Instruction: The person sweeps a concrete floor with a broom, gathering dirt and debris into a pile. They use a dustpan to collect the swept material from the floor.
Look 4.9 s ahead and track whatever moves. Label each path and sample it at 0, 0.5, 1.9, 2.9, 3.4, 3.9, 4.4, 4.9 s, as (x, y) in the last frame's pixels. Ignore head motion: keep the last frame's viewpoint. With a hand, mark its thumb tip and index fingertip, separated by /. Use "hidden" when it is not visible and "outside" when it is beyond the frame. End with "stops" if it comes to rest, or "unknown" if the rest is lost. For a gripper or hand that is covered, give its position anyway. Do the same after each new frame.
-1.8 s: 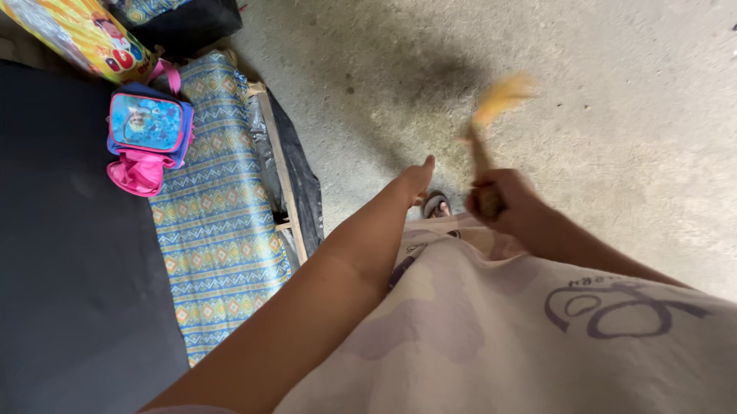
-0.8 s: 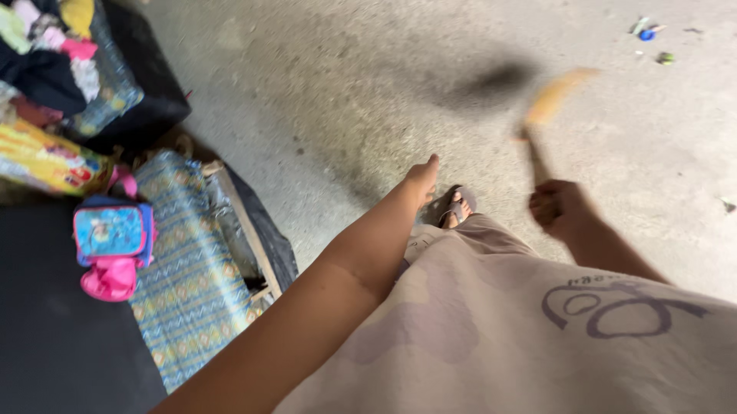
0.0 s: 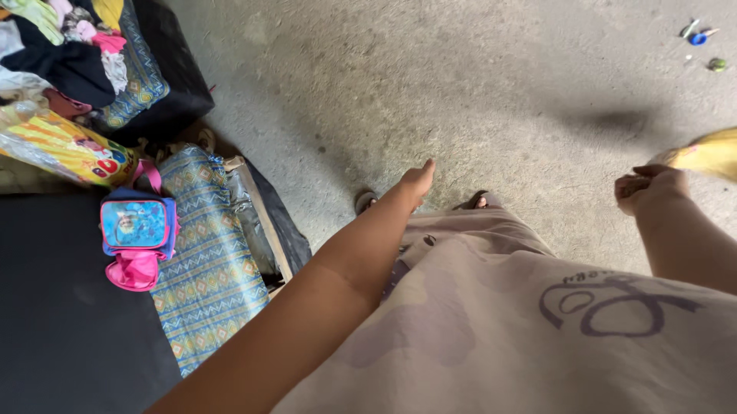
straw broom: (682, 159) (283, 188) (334, 128) (474, 54) (695, 75) (467, 26) (648, 33) outside
left hand: (431, 161)/(426, 180) (329, 194)/(339, 207) (330, 142)/(339, 164) (512, 70)/(498, 101) (506, 39)/(488, 74) (501, 44)/(489, 81) (455, 20)/(445, 63) (368, 9)/(378, 47)
right hand: (639, 175)/(648, 178) (321, 220)/(321, 228) (372, 137)/(365, 146) (509, 102)/(510, 107) (679, 104)/(688, 108) (513, 66)/(511, 73) (625, 60)/(620, 63) (367, 10)/(364, 7)

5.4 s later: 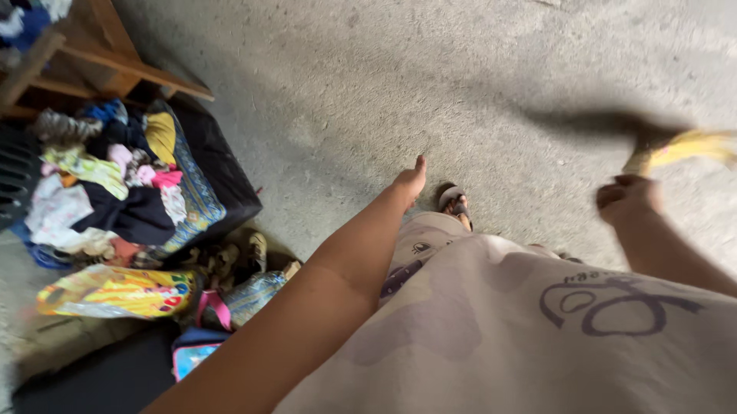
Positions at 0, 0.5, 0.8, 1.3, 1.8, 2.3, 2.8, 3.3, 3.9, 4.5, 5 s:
straw broom: (652, 156) (345, 208) (477, 168) (480, 178) (527, 192) (414, 165) (332, 171) (422, 124) (434, 117) outside (617, 55)
left hand: (420, 156)/(417, 184) (403, 186)/(418, 213) (385, 197)/(387, 216) (444, 207)/(449, 224) (422, 222)/(423, 241) (372, 198)/(379, 216) (305, 188)/(315, 203) (329, 167)/(336, 186) (391, 133)/(391, 161) (603, 64)/(571, 95) (625, 53)/(590, 83)
right hand: (625, 174)/(624, 182) (414, 210)/(415, 216) (551, 180)/(536, 186) (526, 237)/(522, 244) (599, 211)/(593, 211) (421, 218)/(426, 226) (393, 188)/(387, 192) (424, 174)/(423, 178) (495, 141)/(486, 148) (701, 108)/(711, 115) (662, 106)/(656, 106)

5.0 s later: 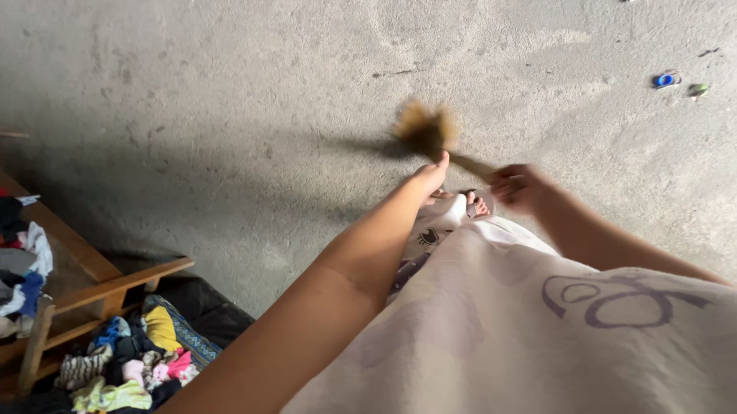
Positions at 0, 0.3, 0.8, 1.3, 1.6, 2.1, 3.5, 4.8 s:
straw broom: (444, 151) (645, 112) (437, 141) outside outside (683, 172) (637, 116) (699, 6)
left hand: (446, 153)/(443, 169) (438, 147)/(435, 167) (486, 139)/(476, 159) (581, 142)/(556, 158) (644, 150)/(609, 165) (633, 135)/(596, 149) (425, 149)/(421, 169) (619, 77)/(596, 110)
right hand: (499, 173)/(493, 176) (589, 159)/(593, 161) (498, 179)/(492, 186) outside outside outside (590, 148)/(594, 151) (729, 100)/outside

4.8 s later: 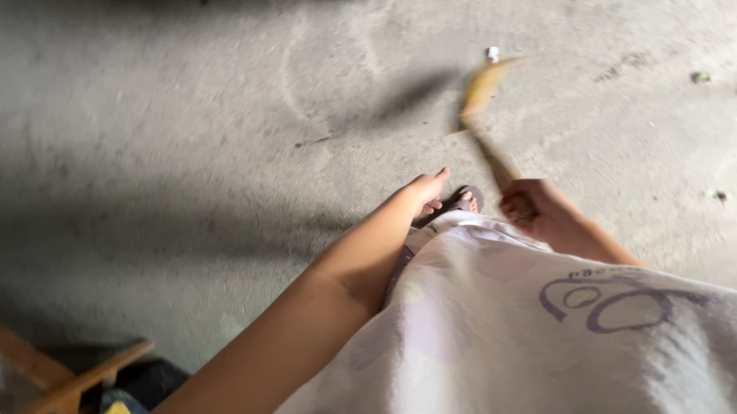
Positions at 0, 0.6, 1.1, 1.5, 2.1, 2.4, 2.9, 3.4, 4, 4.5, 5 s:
straw broom: (472, 127) (630, 138) (408, 154) (581, 124) (293, 164) (300, 188) (417, 122) (346, 161) (434, 54) (438, 83) (364, 38)
left hand: (447, 169)/(444, 189) (462, 151)/(451, 168) (478, 152)/(466, 168) (426, 160)/(421, 172) (339, 178)/(344, 195) (299, 191)/(310, 204) (301, 190)/(312, 204) (343, 158)/(350, 184) (405, 105)/(408, 128) (374, 110)/(378, 137) (315, 103)/(322, 129)
right hand: (509, 193)/(519, 195) (611, 180)/(610, 178) (500, 201)/(494, 210) (593, 155)/(590, 157) (334, 196)/(339, 201) (351, 191)/(348, 197) (427, 157)/(426, 159) (405, 154)/(404, 161) (480, 99)/(488, 97) (497, 81)/(496, 82) (367, 102)/(374, 101)

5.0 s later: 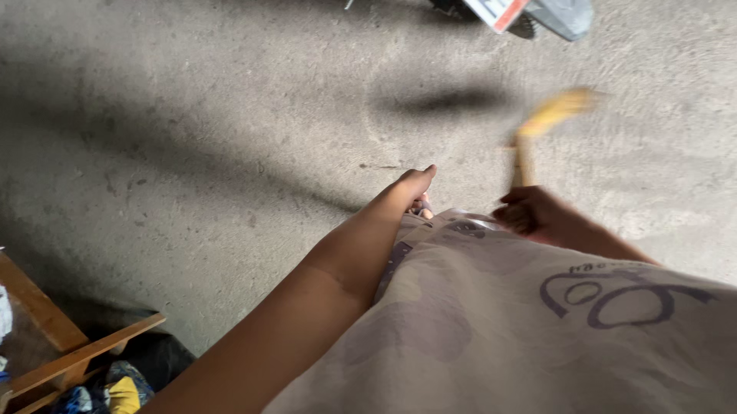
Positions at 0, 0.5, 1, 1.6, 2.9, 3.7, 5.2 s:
straw broom: (527, 138) (400, 158) (484, 118) (541, 153) (585, 168) (560, 144) (562, 61)
left hand: (432, 168)/(427, 190) (379, 166)/(378, 180) (388, 162)/(387, 180) (416, 173)/(415, 192) (482, 202)/(471, 216) (372, 172)/(373, 191) (562, 84)/(548, 114)
right hand: (507, 199)/(519, 203) (481, 173)/(469, 177) (490, 167)/(489, 170) (585, 176)/(587, 176) (601, 225)/(594, 225) (567, 162)/(562, 161) (616, 92)/(607, 103)

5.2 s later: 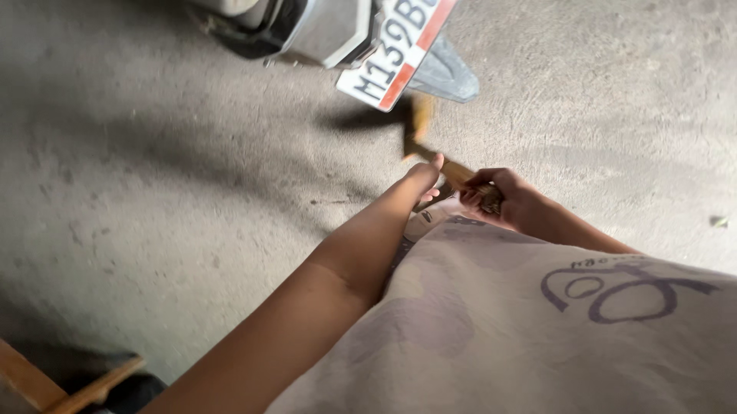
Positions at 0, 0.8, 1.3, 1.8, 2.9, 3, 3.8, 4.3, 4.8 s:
straw broom: (421, 149) (625, 131) (452, 158) (487, 148) (472, 117) (493, 109) (540, 84) outside outside
left hand: (440, 155)/(437, 176) (480, 139)/(473, 160) (450, 145)/(442, 160) (379, 169)/(381, 185) (376, 139)/(388, 164) (390, 129)/(402, 156) (513, 89)/(511, 120) (502, 51)/(515, 82) (461, 3)/(467, 34)
right hand: (469, 178)/(463, 186) (583, 180)/(590, 184) (525, 191)/(516, 193) (470, 180)/(467, 191) (525, 144)/(525, 157) (555, 149)/(554, 160) (625, 114)/(627, 127) (644, 36)/(645, 54) outside/(643, 14)

